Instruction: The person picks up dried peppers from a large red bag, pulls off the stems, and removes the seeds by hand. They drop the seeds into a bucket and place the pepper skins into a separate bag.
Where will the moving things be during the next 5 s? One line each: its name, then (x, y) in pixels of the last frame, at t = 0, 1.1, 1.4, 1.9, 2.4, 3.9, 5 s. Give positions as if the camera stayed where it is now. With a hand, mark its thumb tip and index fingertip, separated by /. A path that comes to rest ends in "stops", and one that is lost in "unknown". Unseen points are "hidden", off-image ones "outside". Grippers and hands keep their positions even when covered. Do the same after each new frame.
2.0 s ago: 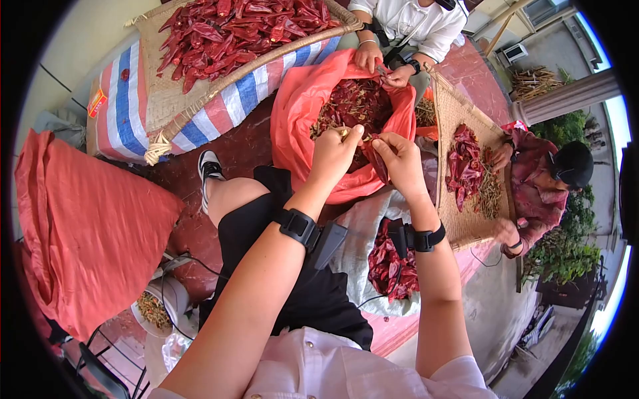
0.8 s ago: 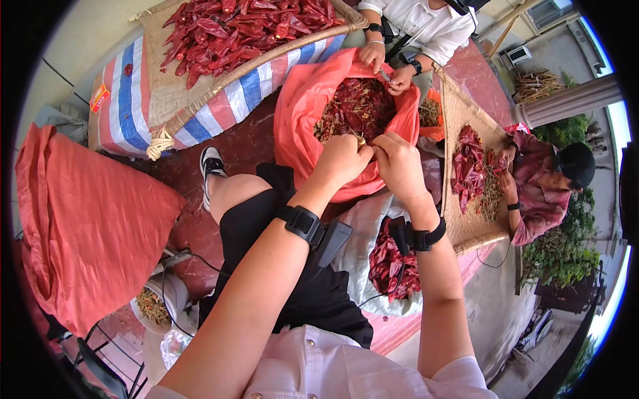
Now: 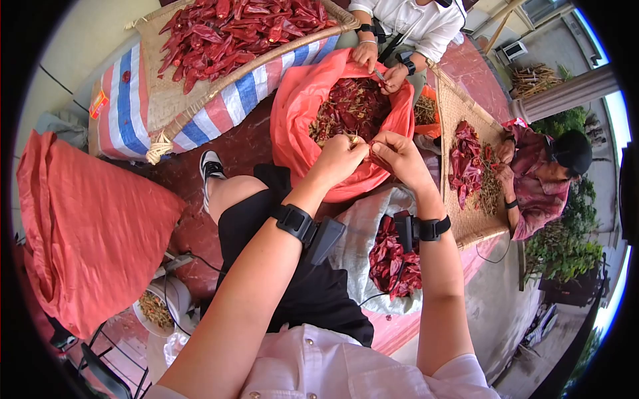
dried red pepper: (373, 154) (375, 150) (367, 159) (360, 154) (376, 152) (370, 154) (371, 160)
left hand: (364, 147)/(356, 158) (365, 140)/(359, 151) (365, 148)/(357, 160) (355, 140)/(351, 151) (365, 132)/(363, 150) (361, 139)/(357, 157) (344, 131)/(352, 140)
right hand: (374, 147)/(373, 152) (371, 152)/(370, 141) (365, 169)/(376, 154) (365, 156)/(372, 142) (383, 154)/(384, 151) stops

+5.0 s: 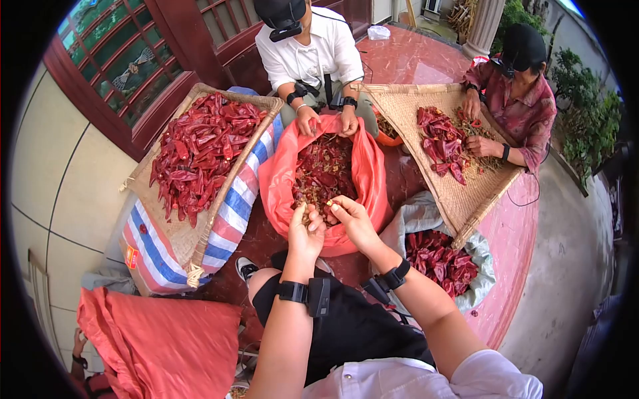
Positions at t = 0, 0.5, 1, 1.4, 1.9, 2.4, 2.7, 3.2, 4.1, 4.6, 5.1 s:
dried red pepper: (330, 212) (403, 251) (392, 241) (382, 250) (392, 242) (361, 251) (372, 249) (384, 241) (373, 246) (406, 247) (410, 255)
handful of pepper stems and seeds: (308, 214) (252, 240) (212, 363) outside hidden hidden hidden hidden hidden hidden hidden
left hand: (301, 203)/(309, 207) (240, 219)/(241, 214) (202, 353)/(204, 356) (227, 396)/(228, 396) outside outside (219, 376)/(215, 370) outside outside (254, 262)/(260, 249) (407, 251)/(411, 245)
right hand: (334, 205)/(328, 209) (402, 242)/(397, 245) (394, 222)/(389, 227) (382, 233)/(374, 234) (389, 223)/(383, 227) (361, 233)/(357, 235) (372, 234)/(367, 237) (382, 222)/(373, 224) (376, 230)/(371, 231) (408, 243)/(402, 246) (411, 253)/(406, 256)

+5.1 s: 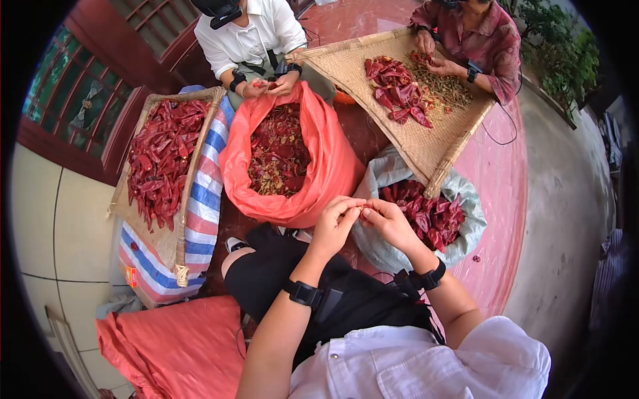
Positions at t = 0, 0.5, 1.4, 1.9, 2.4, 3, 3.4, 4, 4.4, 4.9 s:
dried red pepper: (364, 211) (359, 213) (354, 213) (350, 211) (351, 221) (354, 215) (352, 215) (345, 200) (351, 208) (351, 212)
left hand: (359, 208)/(362, 201) (347, 208)/(348, 205) (346, 212)/(348, 205) (346, 214)/(343, 211) (347, 221)/(342, 223) (351, 218)/(344, 221) (345, 213)/(341, 223) (334, 197)/(338, 198) (344, 207)/(343, 204) (344, 209)/(342, 212)
right hand: (365, 210)/(361, 214) (352, 218)/(354, 212) (357, 214)/(364, 216) (354, 215)/(361, 217) (356, 224)/(360, 224) (356, 218)/(357, 215) (348, 220)/(350, 227) (349, 203)/(348, 208) (354, 208)/(359, 210) (354, 208)/(352, 208)

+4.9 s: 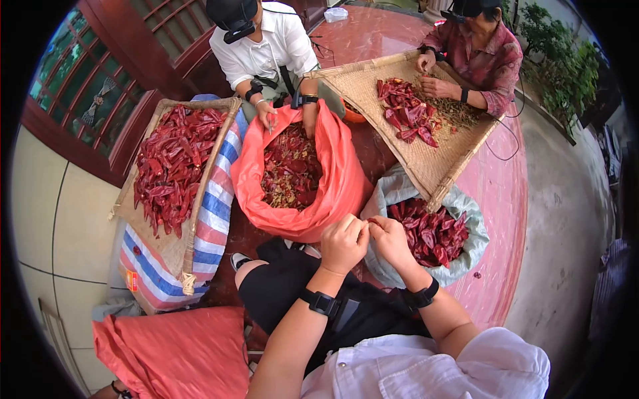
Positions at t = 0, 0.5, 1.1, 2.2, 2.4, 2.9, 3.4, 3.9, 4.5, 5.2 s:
dried red pepper: (368, 225) (363, 219) (363, 227) (370, 234) (371, 235) (374, 232) (403, 223) hidden hidden hidden
left hand: (364, 222)/(361, 224) (357, 219)/(356, 216) (359, 226)/(358, 225) (364, 234)/(364, 240) (365, 238)/(363, 243) (363, 233)/(364, 242) (340, 216)/(357, 220) (310, 206)/(316, 197) (245, 206)/(252, 202) (254, 200)/(259, 196)
right hand: (371, 222)/(368, 222) (367, 219)/(371, 222) (368, 228)/(373, 229) (370, 237)/(372, 236) (373, 239)/(374, 238) (375, 233)/(373, 240) (400, 219)/(396, 226) (408, 230)/(409, 225) (301, 190)/(297, 186) (300, 181)/(298, 178)

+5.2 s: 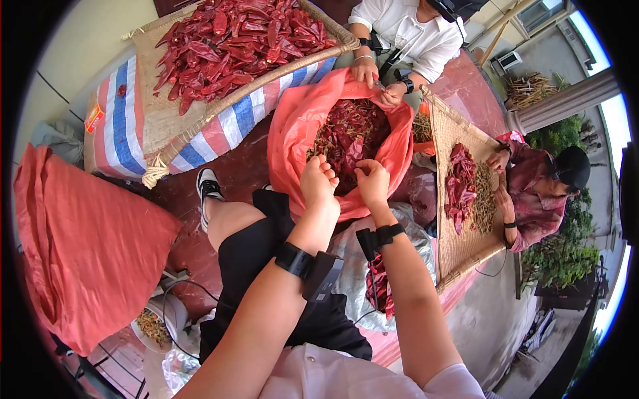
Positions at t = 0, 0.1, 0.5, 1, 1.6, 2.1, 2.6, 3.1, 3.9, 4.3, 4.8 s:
dried red pepper: (355, 155) (359, 151) (353, 146) (353, 155) (350, 158) (349, 167) (348, 178) (352, 179) (360, 181) (366, 185) (374, 190)
left hand: (315, 156)/(322, 156) (317, 159)/(323, 159) (341, 160)/(342, 160) (346, 165)/(349, 170) (342, 159)/(343, 154) (342, 158)/(344, 156) (341, 162)/(344, 160) (346, 164)/(347, 161) (351, 166)/(353, 164) (345, 162)/(345, 158) (346, 167)/(351, 162)
right hand: (358, 170)/(359, 166) (363, 166)/(365, 160) (358, 152)/(358, 145) (363, 164)/(349, 138) (350, 167)/(349, 158) (352, 158)/(347, 167) (360, 161)/(347, 171) (366, 165)/(353, 176) (372, 171)/(362, 187) (380, 174)/(369, 191) (385, 179)/(374, 201)

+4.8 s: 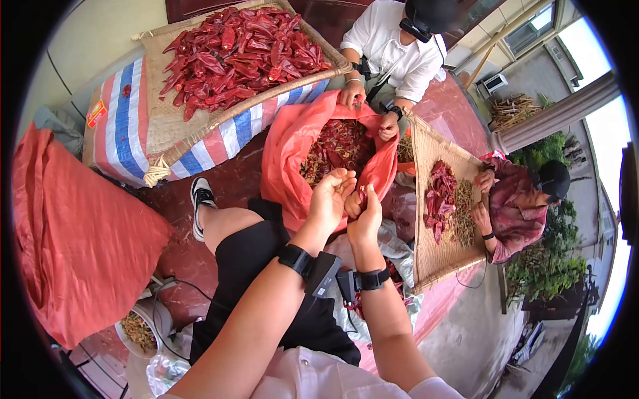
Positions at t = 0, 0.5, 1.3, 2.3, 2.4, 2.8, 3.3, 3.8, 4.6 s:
dried red pepper: (361, 196) (386, 289) hidden hidden hidden hidden hidden hidden hidden
dried red pepper: hidden hidden hidden (353, 168) (357, 169) (359, 181) (351, 179) (353, 184) (341, 184)
left hand: (337, 176)/(342, 171) (329, 175)/(331, 174) (315, 162)/(316, 163) (329, 182)/(324, 177) (330, 181)/(326, 175) (345, 172)/(342, 165) (341, 171)/(345, 172) (350, 172)/(353, 175) (336, 168)/(339, 171)
right hand: (371, 186)/(362, 205) (392, 277)/(384, 280) (346, 189)/(347, 178) (358, 175)/(361, 170) (361, 176)/(363, 170) (360, 186)/(361, 178) (358, 182)/(357, 172) (355, 185)/(351, 186) (340, 183)/(338, 180)

